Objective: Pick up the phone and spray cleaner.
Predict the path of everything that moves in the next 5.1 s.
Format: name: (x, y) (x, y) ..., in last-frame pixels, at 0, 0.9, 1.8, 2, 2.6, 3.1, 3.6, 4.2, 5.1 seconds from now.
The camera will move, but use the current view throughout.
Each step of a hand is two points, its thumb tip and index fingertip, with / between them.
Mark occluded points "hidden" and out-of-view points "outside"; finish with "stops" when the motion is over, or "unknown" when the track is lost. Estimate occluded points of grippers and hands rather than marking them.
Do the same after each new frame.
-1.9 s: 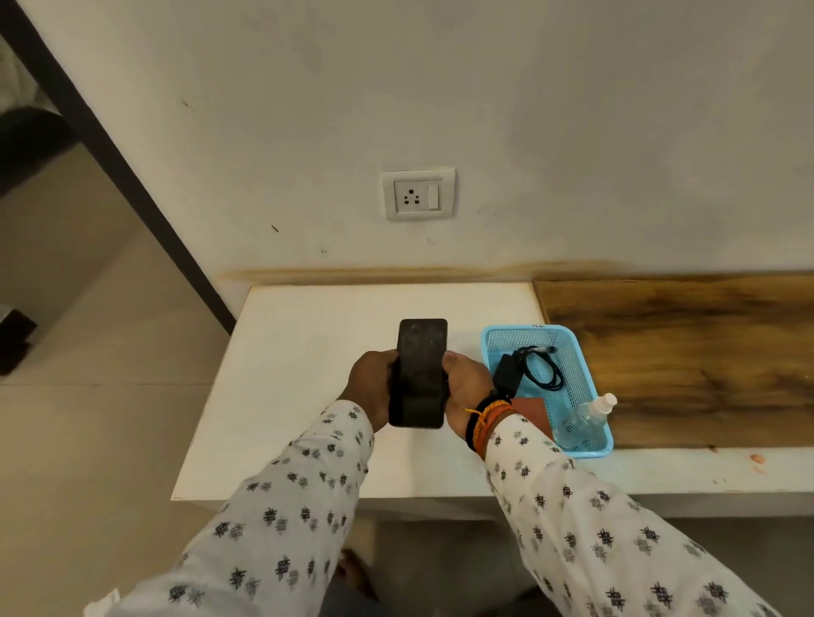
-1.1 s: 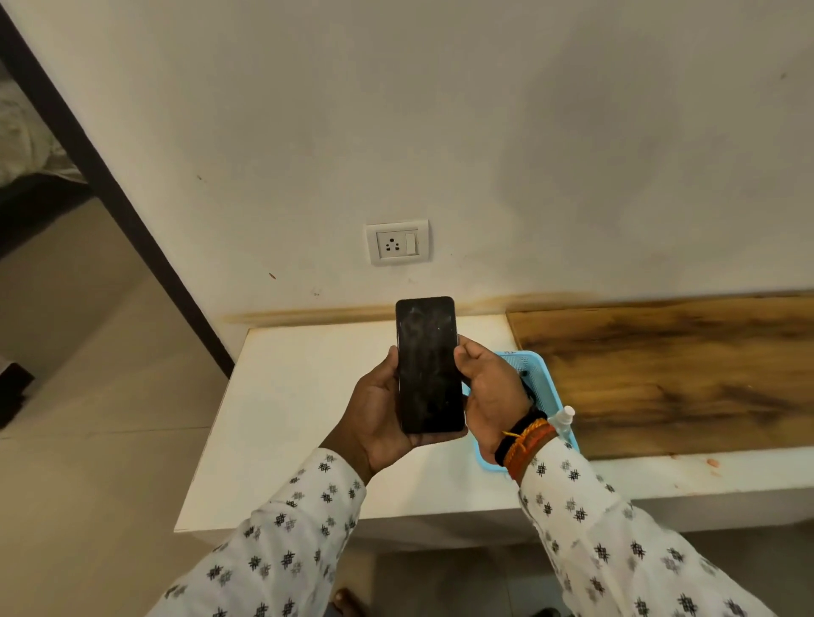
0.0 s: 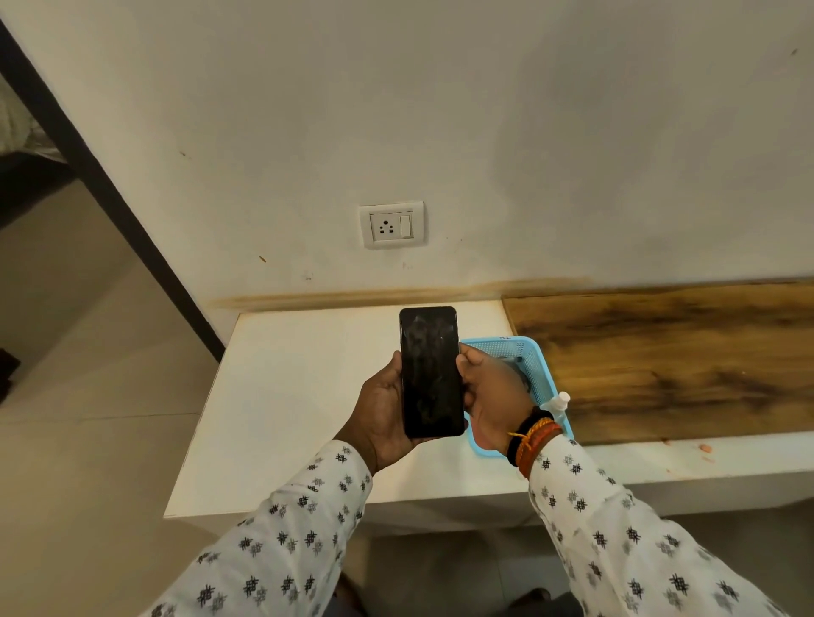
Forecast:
black smartphone: (431, 371) (450, 382) (448, 362) (430, 348) (403, 351) (407, 350) (403, 351) (399, 343) (397, 339)
small clear spray bottle: (551, 411) (548, 418) (552, 373) (514, 355) (460, 352) (453, 346) (449, 335) (448, 375) (464, 421)
left hand: (397, 356)/(444, 362) (418, 363)/(466, 374) (417, 343)/(471, 356) (395, 331)/(446, 343) (369, 335)/(416, 341) (371, 335)/(420, 339) (367, 334)/(417, 338) (364, 328)/(418, 332) (359, 325)/(408, 329)
right hand: (454, 360)/(436, 345) (537, 419)/(567, 380) (535, 364)/(545, 343) (502, 344)/(520, 289) (446, 329)/(455, 266) (433, 336)/(447, 272) (430, 330)/(439, 273) (431, 373)/(441, 321) (441, 416)/(460, 368)

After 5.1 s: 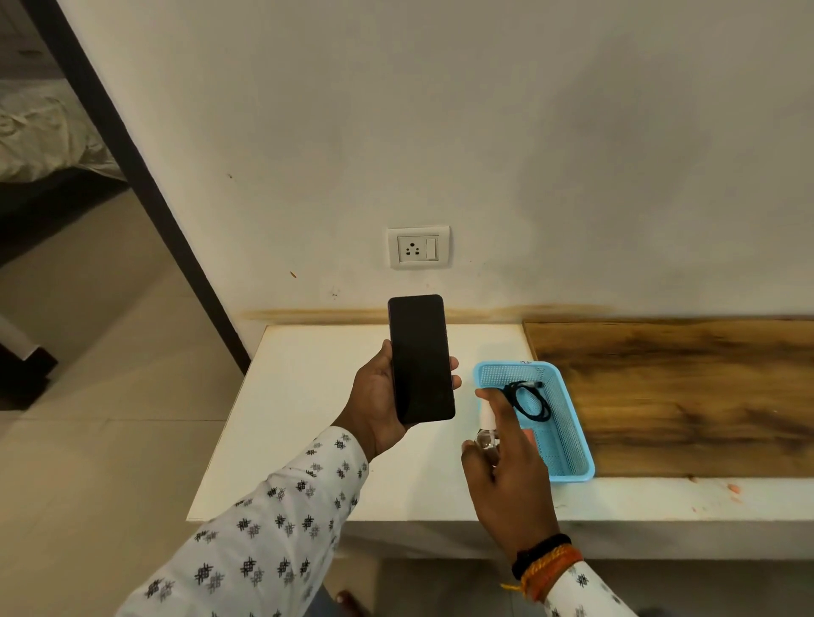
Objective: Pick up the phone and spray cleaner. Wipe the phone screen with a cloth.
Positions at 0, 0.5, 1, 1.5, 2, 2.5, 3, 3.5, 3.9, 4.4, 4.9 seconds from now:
black smartphone: (421, 359) (422, 357) (414, 360) (413, 364) (414, 358) (418, 355) (430, 346) (429, 349) (429, 350) (427, 352) (404, 335)
small clear spray bottle: (488, 443) (489, 442) (480, 427) (466, 427) (465, 423) (465, 423) (465, 423) hidden hidden hidden hidden
orange cleaning cloth: (525, 441) (525, 441) (525, 441) (525, 441) (506, 441) (523, 425) (470, 331) (431, 322) (435, 294) (404, 278) (379, 359)
left hand: (386, 343)/(432, 349) (386, 343)/(433, 349) (380, 346)/(427, 352) (380, 349)/(426, 355) (380, 345)/(427, 350) (383, 340)/(431, 346) (394, 330)/(446, 335) (395, 330)/(444, 339) (397, 332)/(448, 338) (396, 336)/(440, 342) (372, 324)/(428, 337)
right hand: (463, 437)/(485, 390) (461, 439)/(479, 392) (451, 430)/(466, 404) (462, 442)/(458, 406) (506, 433)/(515, 439) (529, 414)/(534, 426) (485, 341)/(478, 319) (439, 352)/(433, 326) (448, 325)/(443, 301) (417, 313)/(412, 291) (403, 396)/(390, 366)

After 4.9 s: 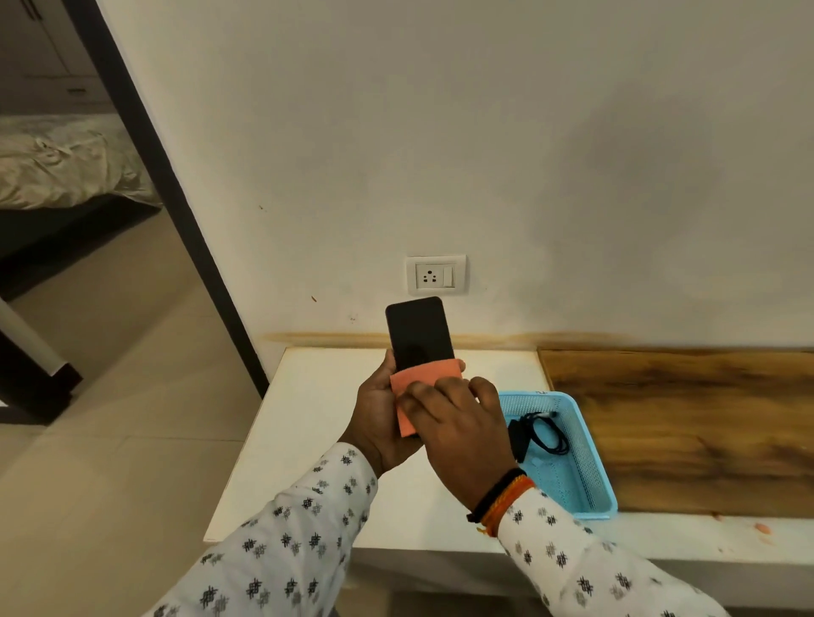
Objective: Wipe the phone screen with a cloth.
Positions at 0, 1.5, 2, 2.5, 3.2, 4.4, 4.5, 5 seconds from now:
black smartphone: (424, 361) (440, 374) (449, 388) (437, 371) (440, 360) (451, 364) (450, 358) (446, 345)
orange cleaning cloth: (425, 389) (473, 361) (448, 326) (438, 396) (464, 387) (462, 311) (469, 315) (469, 337)
left hand: (394, 350)/(447, 363) (408, 357)/(459, 360) (427, 369)/(471, 380) (407, 358)/(456, 373) (406, 344)/(459, 354) (420, 343)/(467, 348) (418, 338)/(467, 346) (415, 328)/(464, 336)
right hand: (422, 422)/(411, 391) (477, 384)/(475, 355) (446, 351)/(441, 330) (424, 433)/(424, 396) (456, 418)/(457, 383) (459, 332)/(456, 307) (469, 337)/(468, 311) (471, 353)/(474, 328)

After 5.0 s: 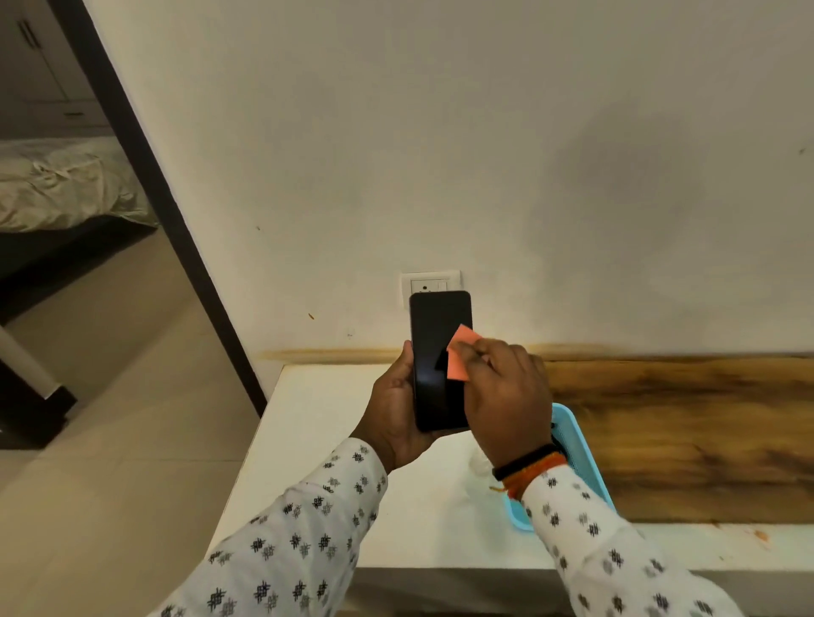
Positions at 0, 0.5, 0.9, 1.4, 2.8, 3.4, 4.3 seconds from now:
black smartphone: (443, 360) (445, 364) (429, 358) (447, 376) (438, 381) (416, 374) (425, 394)
orange cleaning cloth: (464, 352) (438, 361) (455, 404) (439, 329) (432, 446) (470, 530) (453, 527)
left hand: (411, 344)/(460, 350) (415, 345)/(460, 357) (396, 346)/(449, 353) (417, 357)/(461, 357) (409, 360)/(463, 371) (390, 359)/(441, 363) (396, 378)/(445, 384)
right hand: (467, 367)/(470, 343) (432, 389)/(430, 358) (453, 420)/(446, 398) (446, 340)/(441, 319) (426, 482)/(427, 445) (480, 525)/(467, 499) (444, 551)/(460, 517)

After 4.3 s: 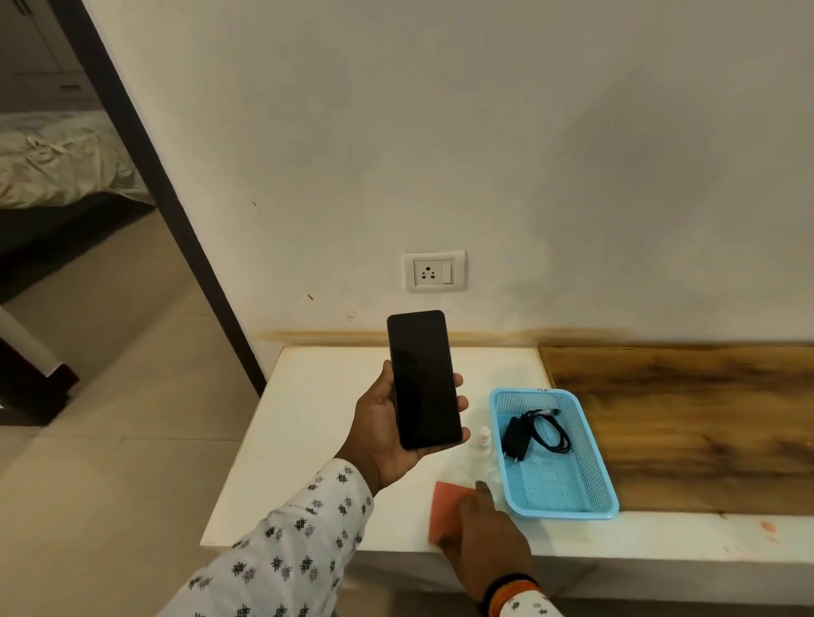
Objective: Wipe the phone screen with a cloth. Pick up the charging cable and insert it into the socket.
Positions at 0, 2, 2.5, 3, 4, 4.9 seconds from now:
black smartphone: (425, 379) (375, 467) (382, 464) (388, 503) stops
orange cleaning cloth: (452, 513) (469, 512) stops
black charger with cable: (532, 433) (532, 433) (532, 433) (532, 433) (526, 430) (542, 406)
left hand: (395, 362)/(446, 369) (362, 459)/(373, 464) (365, 466)/(368, 465) (370, 466)/(372, 470) (428, 452)/(430, 445) (494, 372)/(498, 362)
right hand: (441, 536)/(459, 503) (479, 547)/(458, 521) (478, 542)/(459, 518) (477, 541)/(458, 519) (542, 443)/(537, 440) (563, 356)/(561, 369)

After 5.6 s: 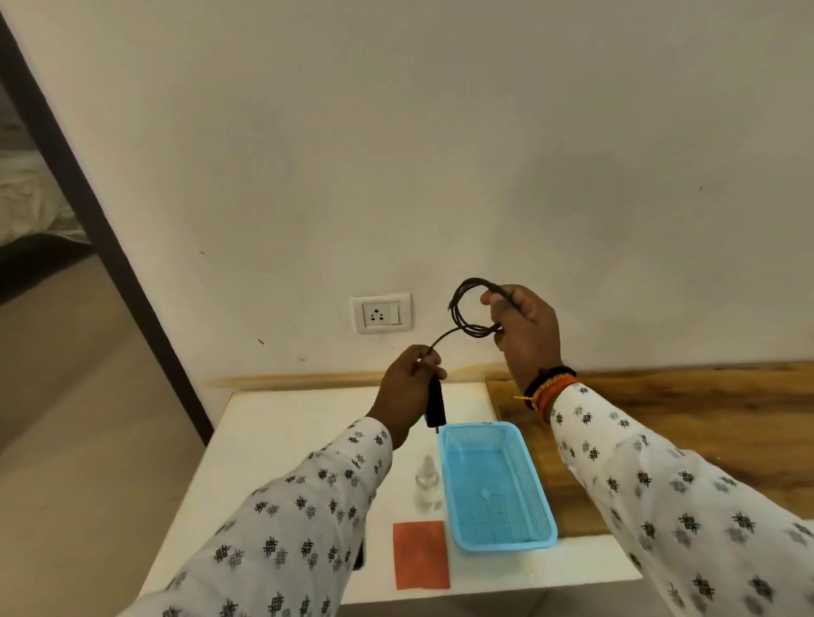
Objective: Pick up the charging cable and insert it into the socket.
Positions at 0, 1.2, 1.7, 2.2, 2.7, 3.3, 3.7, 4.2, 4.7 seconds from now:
black charger with cable: (450, 341) (373, 329) (367, 335) (366, 326) (346, 321) (306, 313) (292, 351) (328, 332) (341, 298)
left hand: (430, 359)/(441, 366) (369, 296)/(381, 314) (354, 304)/(372, 315) (364, 301)/(369, 309) (311, 301)/(331, 320) (236, 310)/(251, 315) (236, 339)/(238, 345) (289, 289)/(295, 303) (304, 267)/(319, 264)
right hand: (496, 300)/(482, 302) (437, 290)/(422, 302) (428, 300)/(423, 317) (394, 304)/(408, 300) (441, 287)/(432, 274) (529, 263)/(540, 238) (532, 260)/(516, 249) (418, 276)/(396, 262) (336, 316)/(339, 306)

